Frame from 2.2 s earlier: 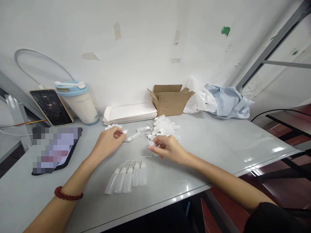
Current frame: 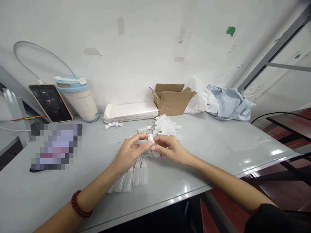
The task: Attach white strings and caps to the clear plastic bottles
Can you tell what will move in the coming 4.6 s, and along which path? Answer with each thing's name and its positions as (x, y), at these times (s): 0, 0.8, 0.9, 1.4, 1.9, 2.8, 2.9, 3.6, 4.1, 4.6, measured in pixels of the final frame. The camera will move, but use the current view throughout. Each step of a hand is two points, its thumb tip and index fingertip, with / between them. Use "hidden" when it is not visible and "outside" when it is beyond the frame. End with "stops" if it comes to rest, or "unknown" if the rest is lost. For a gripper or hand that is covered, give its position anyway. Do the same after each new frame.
small clear plastic bottle: (155, 150) (155, 148) (155, 148) (154, 152) (155, 154) (151, 146) (153, 147) (151, 142) stops
white cap with string: (151, 138) (151, 141) (151, 141) (149, 142) (149, 144) (144, 140) (145, 141) hidden hidden hidden
left hand: (152, 141)/(152, 141) (153, 142)/(154, 145) (153, 141)/(152, 143) (152, 142)/(152, 148) (154, 146)/(151, 150) (149, 142)/(150, 139) (150, 142)/(151, 139) (149, 139)/(146, 149) (151, 140)/(147, 152) (151, 139)/(148, 153)
right hand: (150, 150)/(150, 148) (150, 150)/(148, 139) (150, 150)/(147, 139) (148, 154)/(146, 142) (148, 155)/(148, 141) (151, 147)/(149, 148) (152, 146)/(150, 149) (152, 144)/(150, 143) (154, 139)/(155, 146) (151, 147)/(149, 142)

